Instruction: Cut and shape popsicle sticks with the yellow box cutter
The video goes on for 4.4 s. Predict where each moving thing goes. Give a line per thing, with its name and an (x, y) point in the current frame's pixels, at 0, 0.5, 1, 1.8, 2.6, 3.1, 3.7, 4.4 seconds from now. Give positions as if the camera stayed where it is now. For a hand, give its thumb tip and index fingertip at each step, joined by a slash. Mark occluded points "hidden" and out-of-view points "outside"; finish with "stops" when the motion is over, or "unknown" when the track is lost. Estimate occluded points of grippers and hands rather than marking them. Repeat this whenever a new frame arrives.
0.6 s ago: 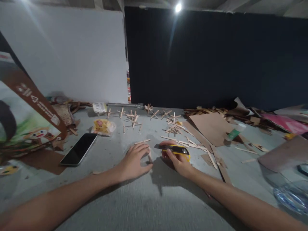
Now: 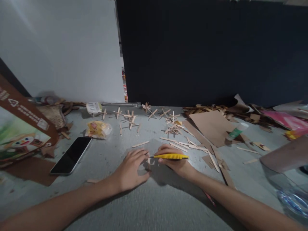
yellow and black box cutter: (170, 157) (167, 149) (167, 150) (171, 159) (175, 166) (176, 167) stops
left hand: (148, 174)/(151, 160) (150, 173)/(151, 160) (150, 173)/(152, 161) (149, 174)/(153, 161) stops
right hand: (157, 161)/(155, 158) (153, 154)/(158, 157) (154, 155)/(159, 155) (158, 155)/(165, 161) (159, 159)/(157, 168) stops

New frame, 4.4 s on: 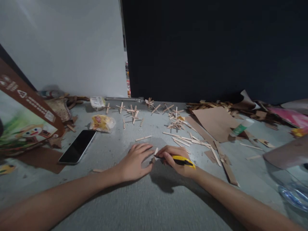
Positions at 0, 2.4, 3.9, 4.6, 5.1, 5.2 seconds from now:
yellow and black box cutter: (179, 160) (178, 157) (180, 147) (176, 155) (170, 171) (169, 171)
wooden popsicle stick: (154, 155) (155, 157) (153, 156) (143, 150) (147, 150) (147, 150)
right hand: (163, 153)/(160, 159) (163, 149)/(160, 159) (169, 137)/(165, 146) (163, 149)/(158, 146) (159, 164)/(152, 158) (158, 164)/(151, 159)

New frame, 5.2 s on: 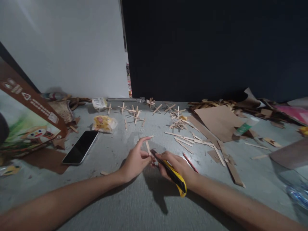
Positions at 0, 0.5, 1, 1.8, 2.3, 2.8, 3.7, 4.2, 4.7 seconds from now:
yellow and black box cutter: (171, 171) (172, 171) (173, 171) (176, 163) (176, 158) (175, 154) (179, 158) (172, 164) (178, 156)
wooden popsicle stick: (149, 150) (149, 150) (149, 149) (149, 147) (148, 147) (148, 147) (149, 149) (156, 152) (148, 144)
left hand: (155, 157)/(151, 139) (156, 158)/(151, 139) (154, 159)/(151, 140) (158, 156)/(150, 139) (159, 154)/(150, 140) (159, 153)/(149, 139) (159, 154)/(149, 147) (163, 162)/(153, 162) (155, 148)/(153, 151)
right hand: (160, 165)/(153, 159) (161, 165)/(153, 160) (159, 165)/(156, 163) (160, 155)/(156, 155) (162, 152)/(159, 152) (163, 148)/(158, 149) (164, 150)/(161, 146) (154, 160)/(158, 159) (164, 150)/(163, 145)

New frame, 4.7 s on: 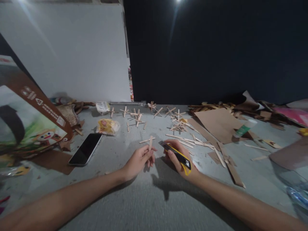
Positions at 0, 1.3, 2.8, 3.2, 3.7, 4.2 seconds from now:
yellow and black box cutter: (179, 157) (171, 167) (172, 160) (171, 160) (173, 164) (182, 152)
wooden popsicle stick: (150, 145) (148, 143) (147, 143) (148, 143) (148, 143) (161, 155)
left hand: (157, 149)/(155, 152) (155, 150)/(154, 144) (155, 149)/(153, 147) (155, 149)/(154, 142) (154, 146)/(149, 152) (157, 152)/(155, 158)
right hand: (166, 150)/(165, 146) (163, 167)/(156, 156) (164, 160)/(157, 151) (164, 158)/(156, 151) (164, 164)/(160, 152) (174, 151)/(174, 145)

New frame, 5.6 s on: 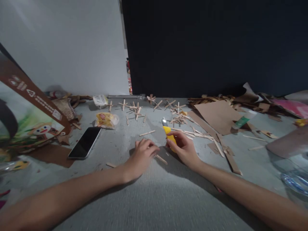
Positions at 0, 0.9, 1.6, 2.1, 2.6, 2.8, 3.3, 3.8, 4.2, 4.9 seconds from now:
yellow and black box cutter: (169, 134) (183, 142) (174, 158) (171, 154) (171, 154) (171, 154) (171, 154) (169, 155) (169, 155) (171, 155)
left hand: (155, 153)/(159, 153) (162, 165)/(157, 163) (158, 162)/(160, 151) (157, 159)/(158, 150) (158, 157)/(160, 144) (158, 157)/(160, 146) (158, 158)/(162, 149) (161, 165)/(161, 150) (160, 164)/(160, 151) (161, 164)/(160, 146)
right hand: (168, 140)/(168, 137) (178, 144)/(173, 140) (173, 158)/(170, 159) (170, 156)/(167, 157) (169, 157)/(167, 156) (169, 157)/(166, 155) (170, 157)/(166, 156) (173, 157)/(166, 155) (176, 157)/(166, 155) (174, 156)/(167, 153)

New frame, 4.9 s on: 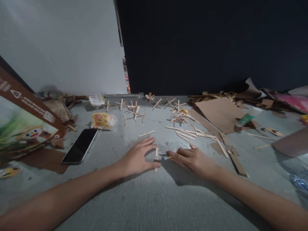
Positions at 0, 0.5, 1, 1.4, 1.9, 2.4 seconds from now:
wooden popsicle stick: (156, 159) (154, 159) (155, 153) (155, 148) (156, 152) (157, 153)
left hand: (161, 167)/(160, 147) (159, 166)/(157, 150) (163, 156)/(156, 149) (161, 152)/(155, 157) (161, 153)/(154, 163) (161, 152)/(155, 163)
right hand: (175, 158)/(168, 155) (174, 159)/(166, 155) (174, 157)/(167, 148) (171, 156)/(165, 152) stops

